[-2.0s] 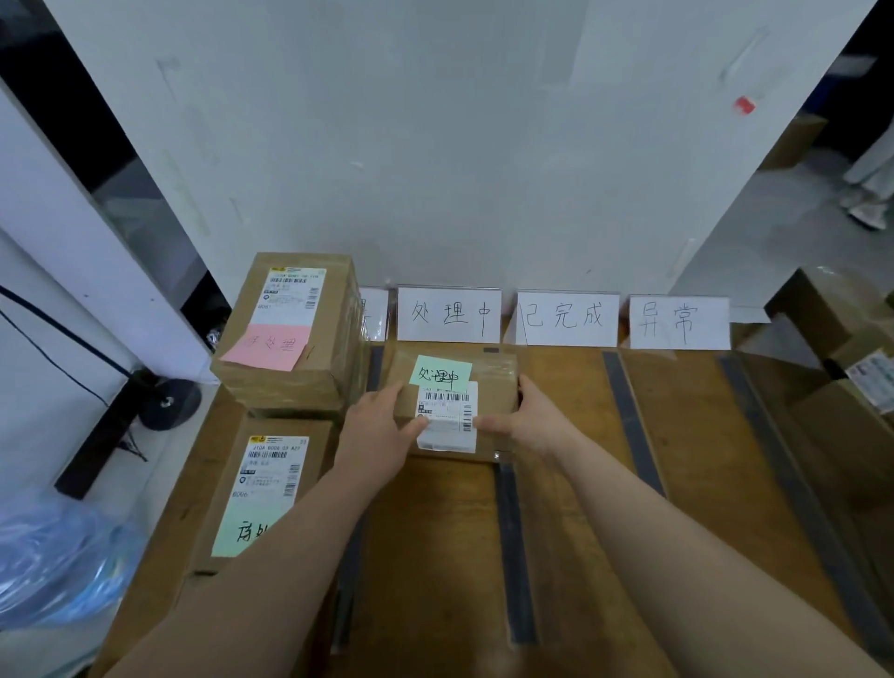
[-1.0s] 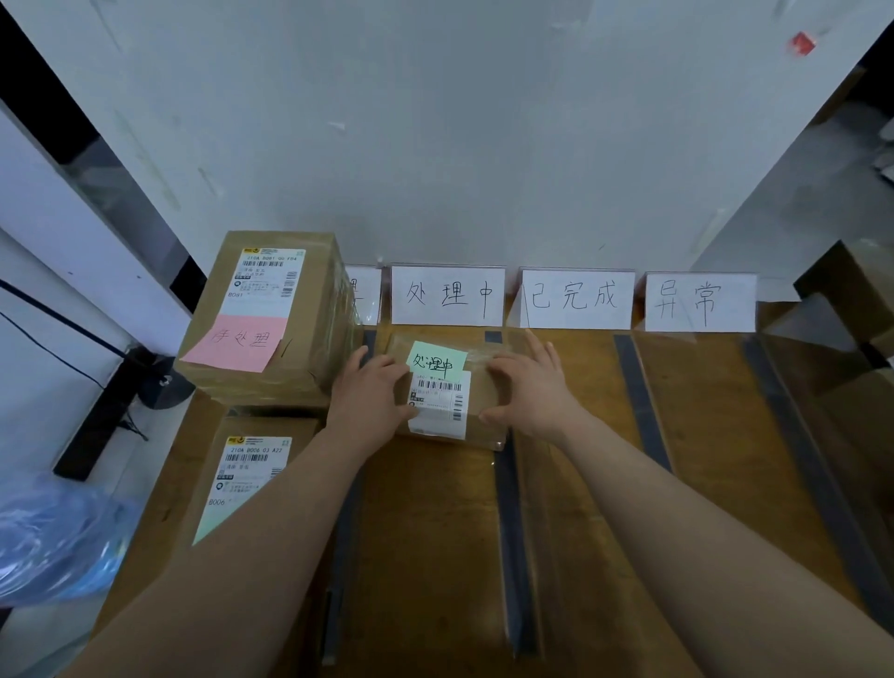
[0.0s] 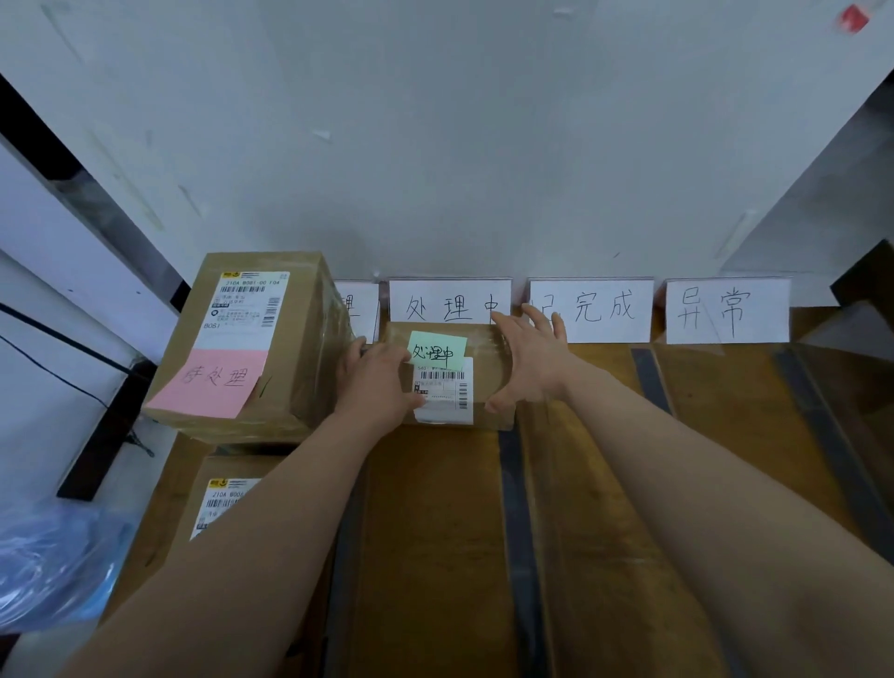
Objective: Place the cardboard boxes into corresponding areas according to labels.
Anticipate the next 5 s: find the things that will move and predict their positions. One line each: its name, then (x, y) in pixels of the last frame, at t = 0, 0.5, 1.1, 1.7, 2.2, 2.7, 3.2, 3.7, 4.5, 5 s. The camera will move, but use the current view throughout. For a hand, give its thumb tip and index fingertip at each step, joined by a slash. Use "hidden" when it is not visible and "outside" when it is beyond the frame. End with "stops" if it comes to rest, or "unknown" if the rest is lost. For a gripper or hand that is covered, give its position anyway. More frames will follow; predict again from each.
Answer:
taped cardboard box with green 已完成 note: hidden hidden outside outside outside outside outside outside outside (709, 549)
left hand: (426, 395)/(407, 351) (434, 389)/(413, 344) (722, 514)/(692, 448) outside outside outside outside outside outside (701, 609)/(652, 533)
right hand: (483, 404)/(494, 309) (493, 403)/(510, 321) (825, 566)/(833, 488) outside outside outside outside outside outside (893, 651)/(851, 566)

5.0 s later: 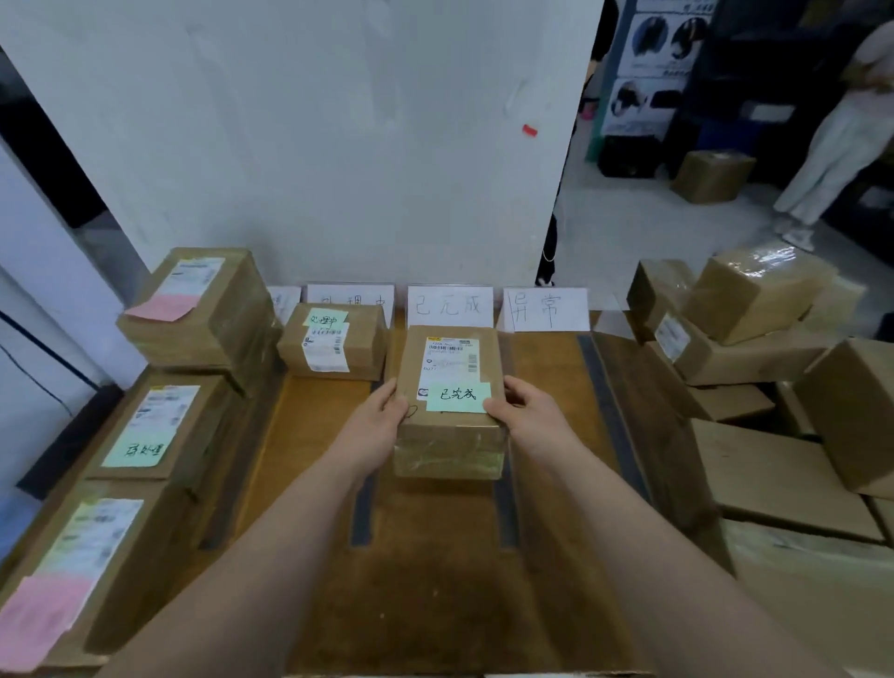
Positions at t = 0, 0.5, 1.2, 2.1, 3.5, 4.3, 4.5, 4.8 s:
taped cardboard box with green 已完成 note: (451, 400) (452, 354) (447, 350) stops
narrow cardboard box with green 已完成 note: (855, 412) (855, 412) (855, 412) (855, 412) (818, 447) (828, 462) (807, 440) (698, 403)
left hand: (403, 389)/(400, 372) (421, 353)/(407, 340) (422, 354)/(408, 342) (619, 425)/(614, 384) (893, 455)/(807, 449) outside/(811, 441) outside/(776, 417) (730, 414)/(679, 398)
right hand: (486, 399)/(489, 376) (479, 353)/(481, 337) (470, 357)/(476, 340) (679, 460)/(710, 435) outside outside outside (793, 416)/(777, 384)

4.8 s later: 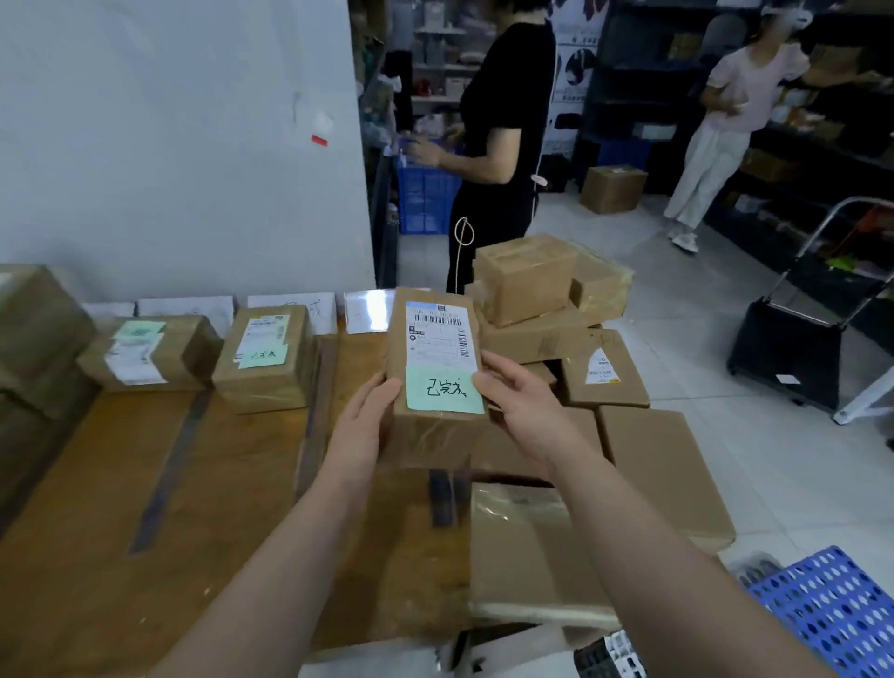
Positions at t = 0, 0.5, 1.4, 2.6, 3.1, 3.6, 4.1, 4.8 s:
narrow cardboard box with green 已完成 note: (434, 377) (219, 395) (225, 436) (233, 430) stops
small taped cardboard box with green 处理中 note: (524, 277) (524, 277) (524, 277) (524, 277) (526, 277) (532, 318) (551, 405) (551, 413)
left hand: (399, 379)/(393, 372) (175, 395)/(208, 397) (190, 449)/(196, 433) (376, 314)/(375, 297) (487, 252)/(462, 264) (483, 276)/(483, 290) (502, 364)/(495, 348) (512, 370)/(503, 352)
right hand: (471, 377)/(476, 352) (255, 381)/(271, 356) (245, 445)/(266, 420) (465, 334)/(477, 332) (560, 248)/(577, 235) (590, 271)/(576, 299) (605, 392)/(600, 370) (597, 385)/(615, 397)

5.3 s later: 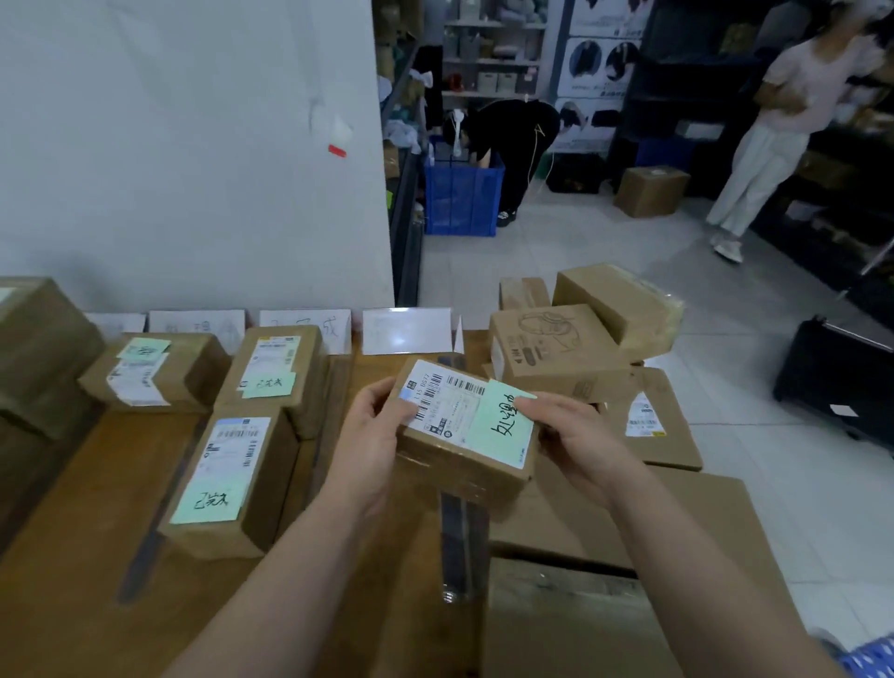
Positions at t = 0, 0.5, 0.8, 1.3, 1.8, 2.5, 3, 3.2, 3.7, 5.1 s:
small taped cardboard box with green 处理中 note: (465, 428) (185, 424) (68, 417) (72, 425) (124, 441) (128, 432) (122, 426) stops
cardboard box with pink 待处理 note: (573, 622) (573, 622) (573, 622) (573, 622) (573, 622) (573, 622) (573, 622) (573, 622) (567, 639) (587, 666)
left hand: (413, 401)/(407, 381) (89, 425)/(98, 420) outside outside (49, 455)/(68, 426) (46, 422)/(60, 405) (97, 429)/(121, 389) (208, 492)/(233, 440) outside/(477, 639) outside/(492, 676)
right hand: (512, 403)/(499, 405) (197, 412)/(210, 400) (61, 416)/(86, 410) (27, 431)/(80, 419) (86, 449)/(109, 447) (104, 428)/(145, 416) (169, 449)/(217, 419) (288, 520)/(340, 482) outside outside

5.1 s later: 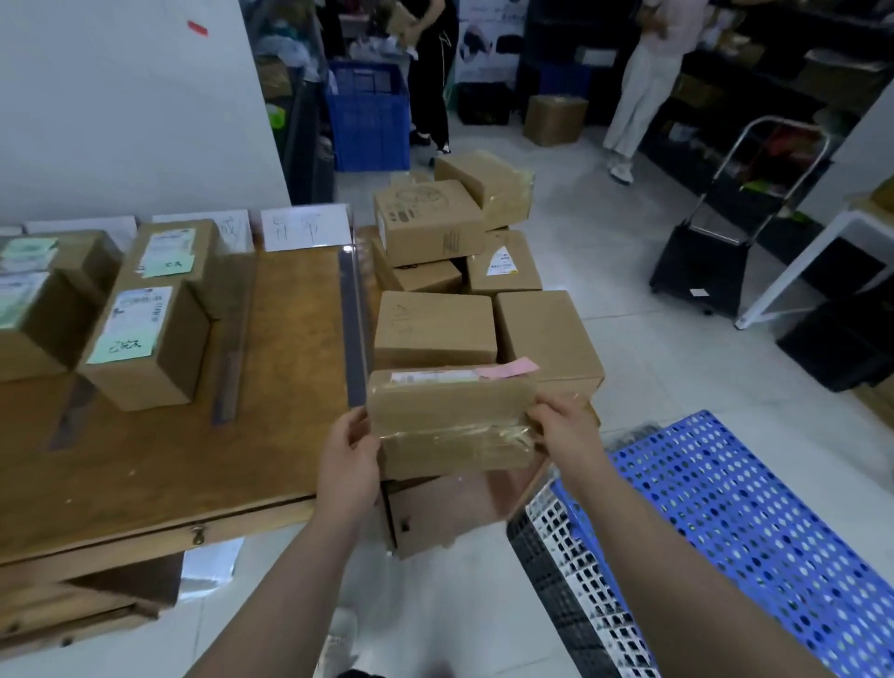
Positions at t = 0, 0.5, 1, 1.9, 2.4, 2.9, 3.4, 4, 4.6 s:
cardboard box with pink 待处理 note: (454, 421) (447, 451) (426, 417) (113, 375) outside outside outside outside outside
left hand: (371, 425)/(368, 404) (382, 457)/(366, 455) (353, 420)/(329, 404) outside outside outside outside outside outside
right hand: (528, 409)/(512, 404) (510, 445)/(514, 447) (493, 395)/(493, 396) (186, 344)/(215, 346) outside/(31, 353) outside outside outside (11, 364)/(59, 335)

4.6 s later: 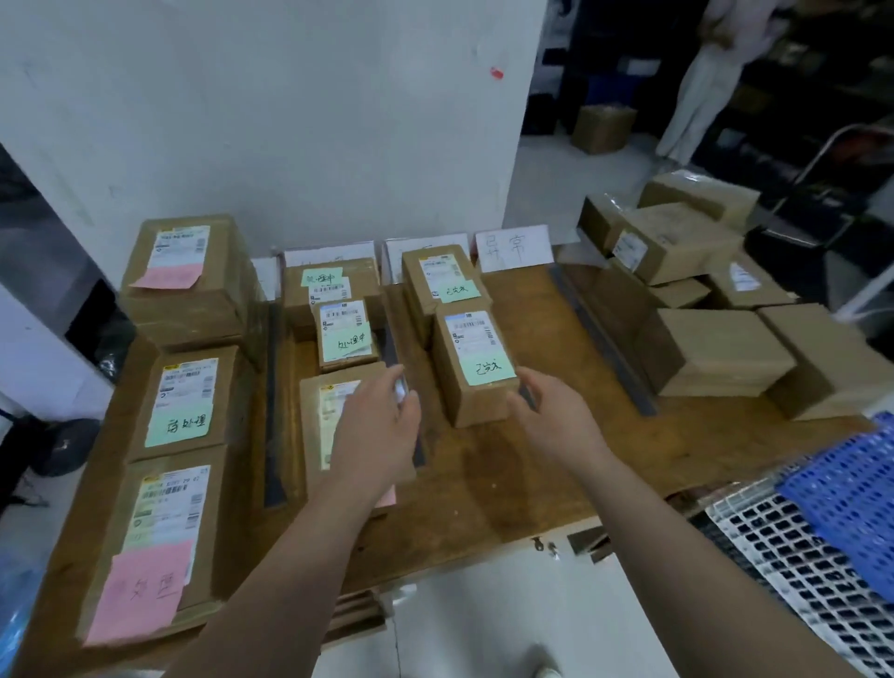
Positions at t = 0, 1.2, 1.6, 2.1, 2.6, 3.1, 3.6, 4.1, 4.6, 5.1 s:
large cardboard box with green 已完成 note: (827, 359) (827, 359) (822, 355) (839, 373) (853, 385) (842, 392) (889, 320) (778, 299) (617, 369) (546, 457)
left hand: (412, 386)/(402, 358) (855, 359)/(838, 345) (865, 372)/(832, 355) outside/(828, 361) (884, 386)/(869, 388) outside/(826, 377) outside/(886, 323) (833, 313)/(795, 310) (635, 371)/(643, 380) (546, 464)/(554, 479)
right hand: (508, 389)/(516, 362) outside outside outside outside outside outside (884, 290)/(854, 270) (704, 342)/(673, 327) (606, 440)/(590, 424)

